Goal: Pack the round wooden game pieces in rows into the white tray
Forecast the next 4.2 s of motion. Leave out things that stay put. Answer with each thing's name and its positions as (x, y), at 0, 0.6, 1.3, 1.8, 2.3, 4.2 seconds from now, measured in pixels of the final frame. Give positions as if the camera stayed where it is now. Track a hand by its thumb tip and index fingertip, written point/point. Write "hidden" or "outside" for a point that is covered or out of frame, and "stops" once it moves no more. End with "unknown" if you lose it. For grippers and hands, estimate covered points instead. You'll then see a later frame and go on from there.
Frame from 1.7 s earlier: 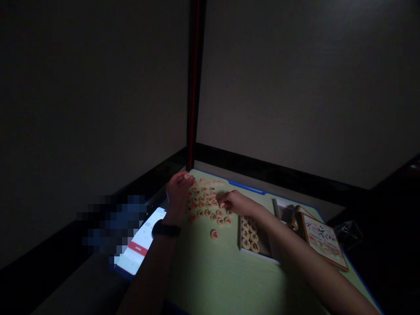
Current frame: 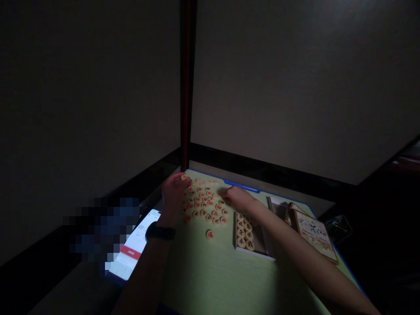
round wooden piece with red character: (184, 178) (185, 178) (186, 178) (186, 178) (187, 179) (197, 244)
left hand: (190, 179)/(186, 175) (191, 179)/(186, 174) (192, 180)/(188, 175) (192, 180)/(188, 175) (193, 182)/(189, 176) (194, 248)/(197, 249)
right hand: (228, 200)/(224, 203) (233, 196)/(227, 199) (236, 195)/(231, 197) (237, 199)/(232, 201) (240, 206)/(239, 209) (216, 195)/(208, 195)

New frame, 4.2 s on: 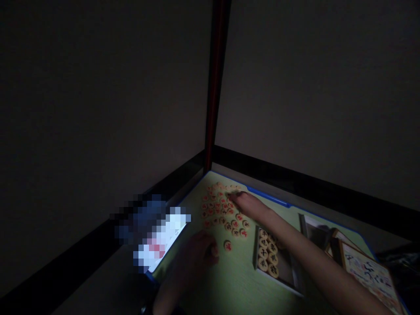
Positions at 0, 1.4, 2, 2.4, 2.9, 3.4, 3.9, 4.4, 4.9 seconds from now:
round wooden piece with red character: (215, 251) (213, 248) (213, 249) (213, 248) (213, 249) (212, 246) (231, 246) (233, 195) (224, 196)
round wooden piece with red character: hidden hidden hidden hidden hidden hidden hidden (256, 199) (270, 205)
left hand: (211, 254)/(213, 255) (213, 250)/(215, 250) (212, 250)/(214, 251) (212, 249)/(214, 250) (213, 249)/(214, 249) (211, 245)/(212, 244) (232, 247)/(231, 244) (234, 198)/(233, 192) (225, 199)/(226, 194)
right hand: (237, 202)/(228, 200) (246, 205)/(239, 205) (251, 207)/(241, 206) (250, 200)/(245, 201) (252, 200)/(245, 200) (253, 200)/(245, 199) (254, 208)/(247, 206) (257, 205)/(250, 197) (262, 214)/(262, 204)

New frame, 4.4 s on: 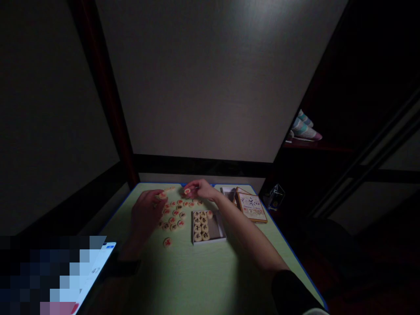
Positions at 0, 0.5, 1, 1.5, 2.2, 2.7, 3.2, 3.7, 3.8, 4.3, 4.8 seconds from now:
round wooden piece with red character: (163, 196) (157, 202) (155, 201) (144, 203) (157, 206) (165, 208) (164, 205) (170, 206) (172, 208) (203, 208) (201, 210)
round wooden piece with red character: (187, 192) (196, 191) hidden hidden hidden hidden hidden (183, 195) stops
round wooden game piece: hidden hidden hidden hidden hidden hidden hidden (201, 203) (208, 209) (214, 214) (211, 216)
left hand: (164, 198)/(163, 194) (158, 204)/(158, 199) (155, 203)/(156, 199) (144, 204)/(146, 200) (163, 213)/(168, 208) (159, 213)/(166, 207) (161, 211)/(166, 204) (167, 210)/(170, 205) (170, 212)/(174, 207) (201, 210)/(206, 206) (199, 214)/(205, 209)
right hand: (190, 196)/(182, 192) (193, 201)/(192, 193) (192, 198)/(189, 195) (189, 204)/(188, 201) (174, 192)/(172, 194) (177, 194)/(173, 196) unknown

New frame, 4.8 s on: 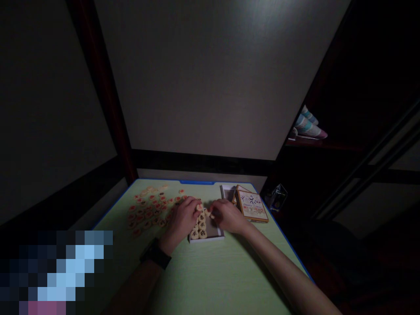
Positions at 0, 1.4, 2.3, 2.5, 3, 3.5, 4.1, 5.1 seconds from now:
round wooden piece with red character: (199, 207) (201, 208) (209, 212) stops
round wooden game piece: (209, 214) hidden (217, 207) (216, 208) hidden hidden (215, 213) (215, 213)
left hand: (197, 211)/(203, 206) (199, 212)/(205, 207) (211, 219)/(211, 220) (211, 219)/(212, 220) (210, 218)/(212, 219) (209, 216)/(210, 218) (167, 190)/(170, 184) (128, 206)/(135, 199)
right hand: (218, 219)/(210, 213) (219, 214)/(214, 213) (218, 206)/(213, 205) (218, 207)/(213, 205) (216, 213)/(215, 215) (216, 215)/(215, 214) (220, 205)/(213, 203) (218, 202)/(213, 204)

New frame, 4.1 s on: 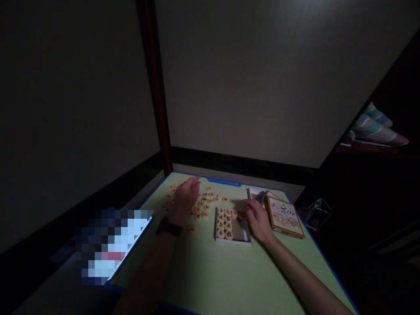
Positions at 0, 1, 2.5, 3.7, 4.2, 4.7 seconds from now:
round wooden game piece: hidden (168, 187) (228, 199) (235, 226) hidden hidden
left hand: (197, 185)/(200, 180) (165, 194)/(170, 189) (233, 200)/(227, 196) (224, 202)/(225, 205) (221, 205)/(223, 209) (219, 202)/(221, 208)
right hand: (247, 208)/(239, 205) (245, 205)/(238, 206) (239, 213)/(237, 203) (237, 229)/(234, 228) (236, 223)/(233, 219) (238, 223)/(235, 222)

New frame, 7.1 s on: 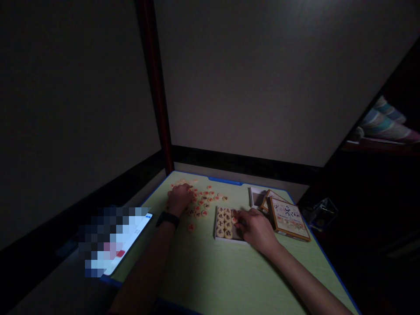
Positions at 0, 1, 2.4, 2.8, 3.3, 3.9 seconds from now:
round wooden piece with red character: (191, 190) (231, 205) hidden hidden hidden hidden
left hand: (190, 192)/(189, 188) (230, 207)/(229, 204) (226, 218)/(233, 216) (219, 206)/(224, 206) (186, 196)/(186, 192) (185, 195)/(185, 196)
right hand: (241, 224)/(237, 219) (240, 206)/(241, 211) (241, 225)/(238, 219) stops

